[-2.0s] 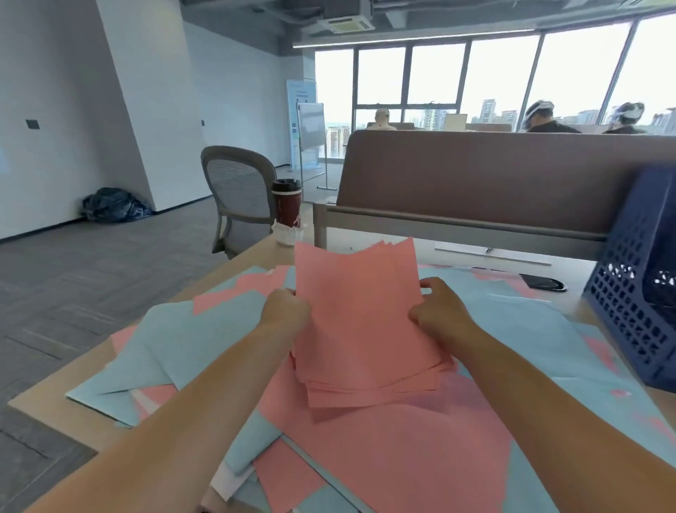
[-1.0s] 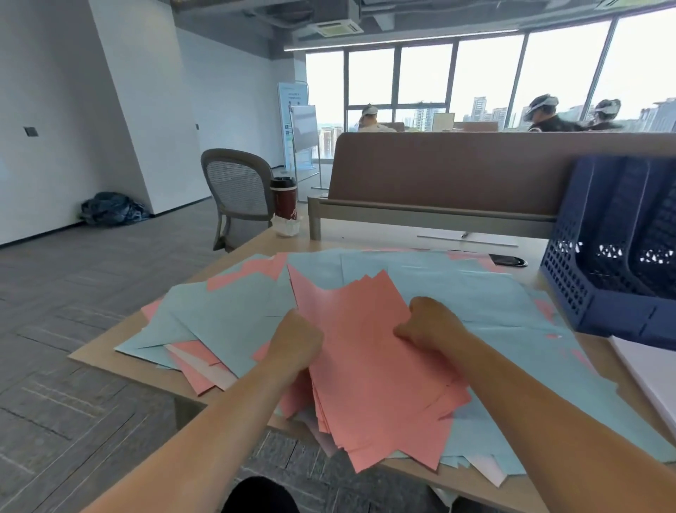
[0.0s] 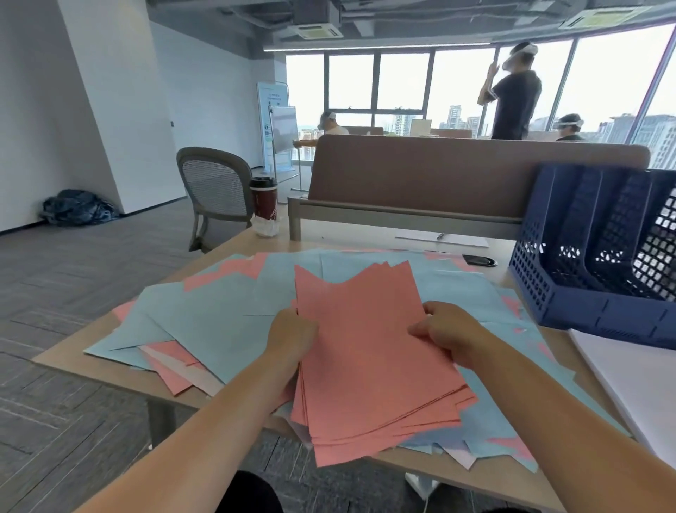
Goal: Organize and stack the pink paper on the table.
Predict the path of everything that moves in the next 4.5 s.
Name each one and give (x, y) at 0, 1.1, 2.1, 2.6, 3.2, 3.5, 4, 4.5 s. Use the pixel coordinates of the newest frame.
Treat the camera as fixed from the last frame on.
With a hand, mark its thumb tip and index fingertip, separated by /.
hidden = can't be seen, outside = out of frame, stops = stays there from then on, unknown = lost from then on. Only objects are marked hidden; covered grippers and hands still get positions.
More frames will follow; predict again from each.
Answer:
stack of pink paper sheets: (370, 354) (378, 260) (385, 258) (383, 260) (385, 259) (386, 279) (390, 259) (393, 261)
left hand: (311, 332)/(315, 329) (343, 250)/(341, 249) (343, 207)/(325, 178) (324, 186)/(331, 157) (325, 177)/(326, 177) (346, 250)/(349, 239) (358, 263)/(356, 262) (359, 294)/(359, 291)
right hand: (414, 334)/(407, 325) (413, 265)/(410, 265) (431, 222)/(446, 208) (442, 204)/(454, 162) (419, 247)/(417, 244) (422, 249)/(417, 250) (420, 279)/(418, 275) (413, 301)/(413, 301)

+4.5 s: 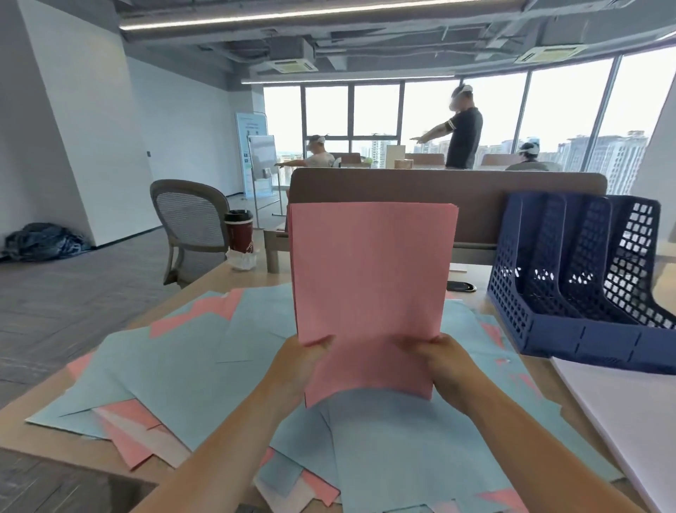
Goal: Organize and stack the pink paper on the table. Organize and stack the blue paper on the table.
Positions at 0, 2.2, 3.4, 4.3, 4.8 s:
stack of pink paper sheets: (371, 299) outside outside outside hidden
left hand: (337, 337)/(337, 333) outside outside outside (361, 376)/(367, 380)
right hand: (393, 341)/(393, 340) outside outside outside (401, 381)/(402, 367)

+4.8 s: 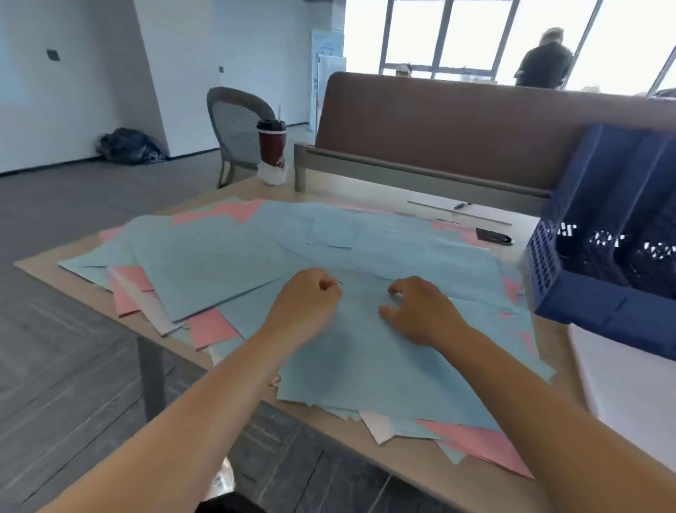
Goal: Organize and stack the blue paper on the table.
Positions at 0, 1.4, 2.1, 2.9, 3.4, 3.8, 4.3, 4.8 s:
bunch of blue paper sheets: (412, 270) (412, 270) (402, 265) (392, 270) (397, 277) (398, 273) (361, 234) (349, 234)
left hand: (334, 288)/(341, 294) (351, 230)/(351, 229) (355, 241)/(355, 240) (354, 232)/(350, 231) (360, 230)/(356, 232) (364, 236)/(359, 241) (308, 225)/(312, 220) (299, 231)/(307, 224)
right hand: (381, 306)/(390, 295) (423, 252)/(441, 252) (415, 266)/(439, 267) (431, 236)/(433, 229) (398, 254)/(423, 260) (391, 253)/(419, 253) (388, 236)/(414, 238) (364, 252)/(366, 244)

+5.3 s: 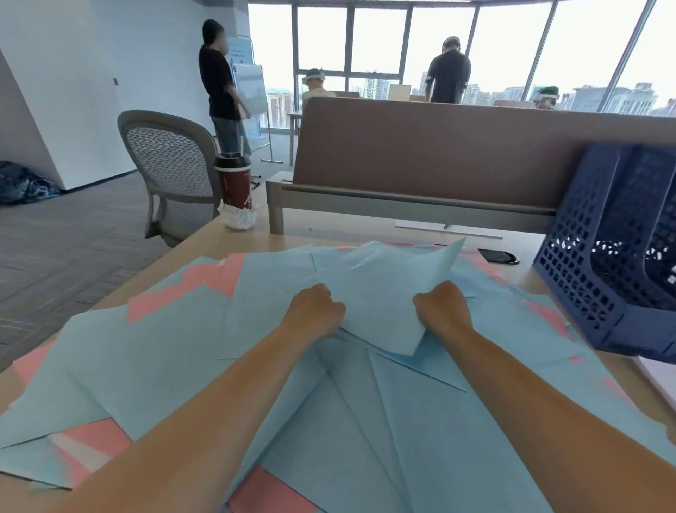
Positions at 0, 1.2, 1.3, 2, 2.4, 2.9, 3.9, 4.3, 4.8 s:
bunch of blue paper sheets: (382, 294) (368, 331) (367, 331) (366, 324) (363, 317) (376, 324) (394, 331) (392, 333) (366, 325)
left hand: (333, 302)/(326, 298) (306, 325)/(296, 326) (308, 326)/(297, 328) (303, 317)/(307, 313) (302, 305)/(308, 305) (329, 319)/(320, 315) (339, 324)/(333, 322) (339, 320)/(344, 307) (302, 296)/(312, 281)
right hand: (422, 301)/(421, 303) (409, 347)/(422, 333) (416, 339)/(425, 334) (410, 325)/(419, 337) (385, 315)/(421, 317) (396, 324)/(420, 318) (463, 334)/(460, 321) (450, 333)/(458, 336) (423, 315)/(420, 311)

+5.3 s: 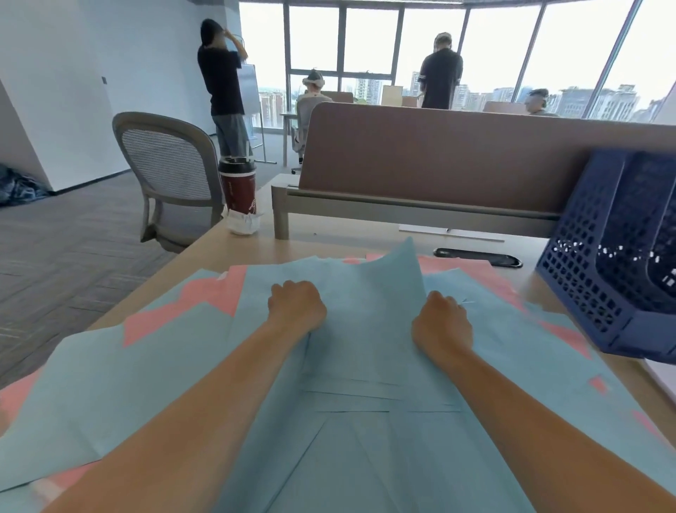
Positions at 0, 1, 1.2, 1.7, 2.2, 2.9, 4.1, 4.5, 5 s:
bunch of blue paper sheets: (370, 328) (411, 355) (410, 367) (410, 364) (459, 425) (493, 470) (463, 461) (456, 455) (464, 443)
left hand: (308, 303)/(307, 302) (329, 343)/(331, 342) (353, 347)/(340, 351) (343, 353)/(349, 356) (372, 414)/(375, 421) (396, 437)/(406, 439) (376, 436)/(375, 419) (372, 434)/(371, 424) (368, 419)/(359, 414)
right hand: (433, 317)/(431, 310) (484, 344)/(480, 351) (474, 356)/(463, 358) (470, 360)/(490, 355) (500, 417)/(525, 409) (559, 440)/(568, 435) (519, 435)/(529, 433) (527, 429)/(543, 436) (539, 421)/(541, 422)

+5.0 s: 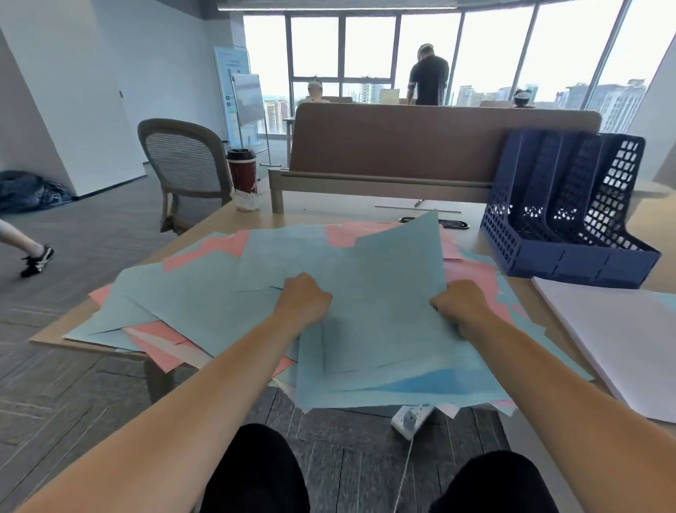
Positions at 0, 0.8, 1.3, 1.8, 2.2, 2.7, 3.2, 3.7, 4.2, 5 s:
bunch of blue paper sheets: (386, 312) (402, 337) (398, 314) (395, 315) (396, 303) (394, 301) (392, 294) (387, 298) (396, 303) (395, 312)
left hand: (324, 295)/(318, 293) (326, 308)/(328, 311) (320, 307)/(326, 301) (325, 319)/(314, 304) (305, 295)/(306, 299) (294, 284)/(298, 280) (285, 281)/(290, 278) (310, 296)/(316, 292) (309, 307)/(311, 301) (322, 324)/(336, 316)
right hand: (438, 302)/(439, 302) (454, 312)/(457, 314) (460, 300)/(464, 306) (442, 312)/(448, 315) (448, 310)/(447, 304) (450, 298)/(450, 300) (449, 307)/(452, 315) (436, 315)/(434, 311) (460, 316)/(447, 304) (442, 319)/(441, 323)

